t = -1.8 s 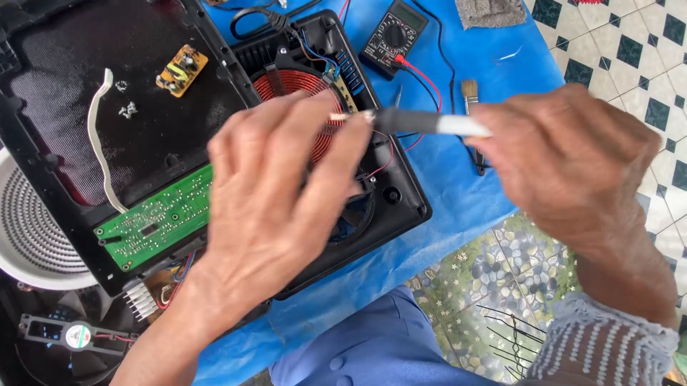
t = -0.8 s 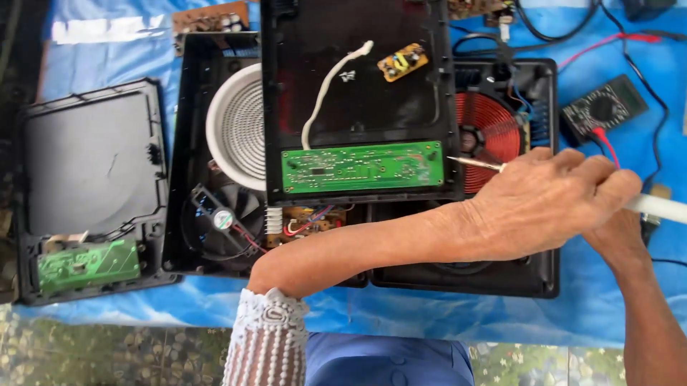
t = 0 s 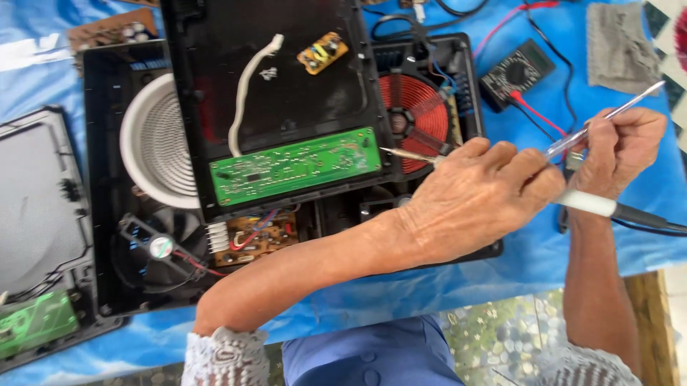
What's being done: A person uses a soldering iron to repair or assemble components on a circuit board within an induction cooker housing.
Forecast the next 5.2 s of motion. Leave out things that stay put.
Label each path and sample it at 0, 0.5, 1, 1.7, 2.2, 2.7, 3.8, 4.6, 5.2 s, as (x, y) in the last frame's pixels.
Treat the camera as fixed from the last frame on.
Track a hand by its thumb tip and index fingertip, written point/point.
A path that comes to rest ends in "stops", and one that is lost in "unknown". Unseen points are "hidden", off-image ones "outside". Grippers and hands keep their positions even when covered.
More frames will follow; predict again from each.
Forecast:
white and grey soldering iron: (542, 193) (563, 176) (550, 120) (416, 109) (431, 69) (571, 67) (475, 59) (483, 66) (478, 71)
small yellow-brown circuit board: (323, 53) (323, 53) (323, 53) (323, 53) (323, 53) (323, 53) (323, 53) (324, 53) (320, 115)
clear-handled tester screwdriver: (601, 121) (581, 142) (548, 168) stops
white ribbon cable: (242, 90) (242, 90) (242, 90) (242, 90) (242, 90) (242, 90) (219, 47) (222, 88) (222, 88)
left hand: (531, 164)/(531, 184) (566, 153)/(566, 158) (557, 124)/(559, 109) (398, 95)/(415, 109) (356, 110)/(334, 44) (269, 127)/(263, 101) (278, 89)/(257, 67) (323, 66)/(306, 55) (314, 125)/(301, 106)
right hand: (602, 121)/(615, 128) (586, 135)/(602, 116) (593, 114)/(602, 102) (387, 122)/(377, 21) (463, 78)/(436, 49) (563, 68)/(570, 52) (483, 54)/(472, 50) (491, 58)/(480, 58) (484, 64)/(472, 60)

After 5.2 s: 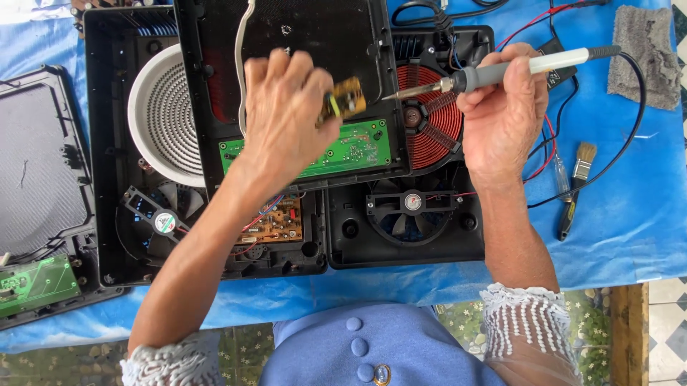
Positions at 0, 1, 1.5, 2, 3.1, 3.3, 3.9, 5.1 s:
white and grey soldering iron: (511, 71) (472, 108) (457, 128) (466, 124) (439, 162) (442, 161) (444, 167) (444, 168)
small yellow-brown circuit board: (340, 102) (339, 156) (341, 160) stops
left hand: (332, 111)/(321, 90) (336, 176)/(324, 147) (332, 175)/(329, 148) (328, 179)/(327, 153) (330, 176)/(325, 156) (329, 177)/(325, 155) stops
right hand: (519, 65)/(506, 58) (422, 116)/(432, 104) (408, 127)/(419, 123) (412, 124)/(421, 124) (388, 156)/(397, 152) (394, 157)/(404, 155) stops

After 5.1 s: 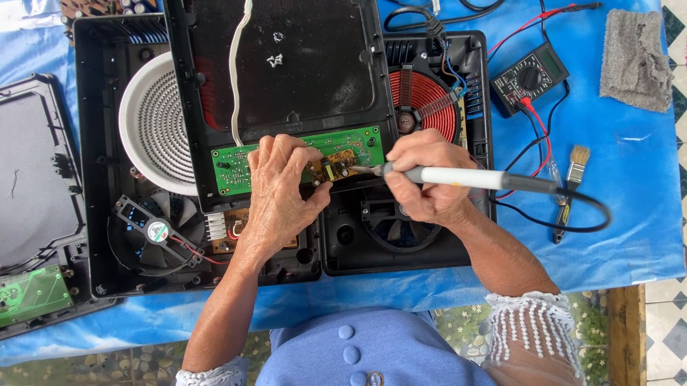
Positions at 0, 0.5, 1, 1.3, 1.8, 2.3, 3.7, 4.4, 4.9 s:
white and grey soldering iron: (438, 175) (439, 163) (436, 163) (436, 165) (433, 166) (445, 160) (429, 171) (433, 169) (434, 169)
left hand: (323, 187)/(319, 162) (324, 187)/(320, 162) (324, 187)/(321, 164) (324, 189)/(322, 164) (332, 187)/(324, 162) (325, 187)/(327, 165) (324, 188)/(328, 165) (338, 191)/(326, 167) (337, 190)/(326, 165)

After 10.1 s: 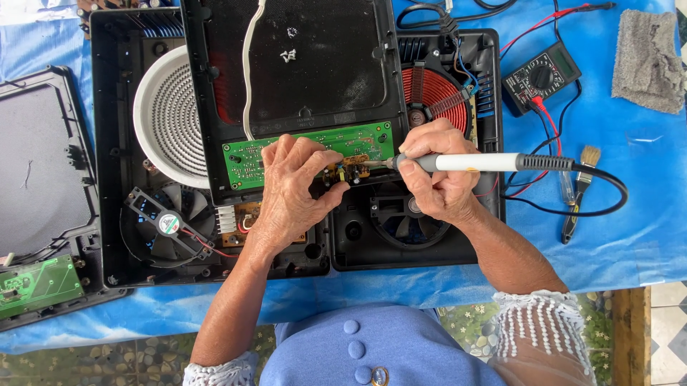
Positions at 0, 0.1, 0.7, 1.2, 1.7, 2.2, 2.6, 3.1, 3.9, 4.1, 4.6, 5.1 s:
white and grey soldering iron: (453, 162) (458, 162) (447, 163) (464, 169) (434, 189) (442, 171) (441, 174) (487, 167) outside outside outside (479, 169)
left hand: (345, 182)/(339, 161) (345, 183)/(339, 162) (346, 184)/(339, 159) (346, 187)/(340, 158) (348, 186)/(338, 159) (348, 187)/(338, 159) (348, 187)/(339, 159) (348, 188)/(337, 162) (350, 195)/(339, 154) (344, 198)/(338, 157) (353, 193)/(337, 158) (351, 182)/(335, 157)
right hand: (402, 159)/(410, 154) (408, 158)/(416, 153) (397, 160)/(403, 153) (412, 163)/(420, 157) (388, 180)/(396, 172) (394, 164)/(400, 161) (391, 168)/(399, 162) (429, 161)/(437, 153) outside outside outside (413, 161)/(425, 152)

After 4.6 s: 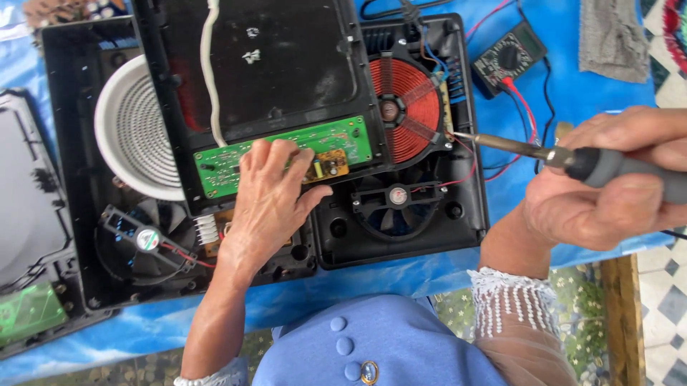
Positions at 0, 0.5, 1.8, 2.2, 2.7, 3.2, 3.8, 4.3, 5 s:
white and grey soldering iron: (655, 180) (444, 157) (385, 205) (412, 169) (412, 161) (431, 144) (426, 149) (439, 155) (435, 154)
left hand: (329, 191)/(309, 158) (326, 180)/(308, 156) (303, 179)/(299, 176) (303, 176)/(300, 177) (328, 178)/(313, 142) (319, 175)/(316, 153) stops
right hand: (646, 180)/(653, 154) (380, 155)/(391, 144) (341, 195)/(340, 198) (362, 168)/(364, 157) (363, 160)/(366, 150) (382, 143)/(388, 137) (376, 146)/(382, 139) (385, 149)/(393, 140) (389, 134)/(395, 137)

